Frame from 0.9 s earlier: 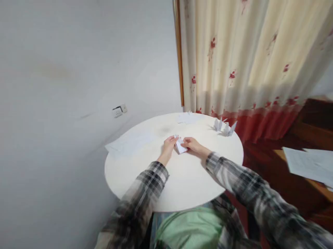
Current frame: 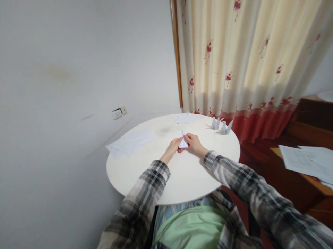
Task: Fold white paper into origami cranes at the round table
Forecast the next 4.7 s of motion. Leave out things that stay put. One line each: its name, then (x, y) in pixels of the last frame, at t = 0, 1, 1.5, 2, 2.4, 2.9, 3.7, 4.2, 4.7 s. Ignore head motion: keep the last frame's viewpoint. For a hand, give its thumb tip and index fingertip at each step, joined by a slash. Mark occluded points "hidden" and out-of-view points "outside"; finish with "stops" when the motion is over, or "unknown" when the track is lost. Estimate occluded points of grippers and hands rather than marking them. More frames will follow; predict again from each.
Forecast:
white folded paper crane: (183, 140) (177, 132) (178, 132) (177, 132) (171, 130) (174, 129) (173, 132) (176, 135) (174, 143)
left hand: (183, 137)/(184, 143) (177, 135)/(176, 139) (177, 135)/(176, 138) (176, 135)/(176, 137) (174, 134)/(171, 137) (175, 135)/(173, 136) (173, 137)/(170, 135) (177, 139)/(173, 141) (172, 134)/(172, 138)
right hand: (184, 136)/(186, 142) (180, 134)/(183, 136) (178, 136)/(182, 142) (179, 135)/(180, 138) (175, 136)/(174, 139) (177, 137)/(177, 138) (174, 138)/(177, 139) (176, 135)/(179, 138) (173, 139)/(176, 142)

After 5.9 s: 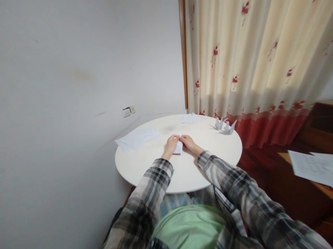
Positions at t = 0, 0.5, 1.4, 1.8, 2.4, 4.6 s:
white folded paper crane: (178, 147) (177, 147) (181, 142) (180, 139) stops
right hand: (178, 138)/(181, 142) (176, 139)/(179, 143) (184, 133)/(184, 138) (181, 134)/(182, 136) (181, 134)/(182, 136) (183, 136)/(182, 137)

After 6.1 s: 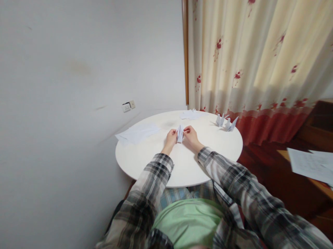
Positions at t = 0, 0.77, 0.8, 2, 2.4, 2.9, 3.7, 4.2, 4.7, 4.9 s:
left hand: (178, 132)/(178, 133) (177, 130)/(179, 131) (177, 130)/(179, 131) (174, 132)/(170, 125) (176, 133)/(177, 130) stops

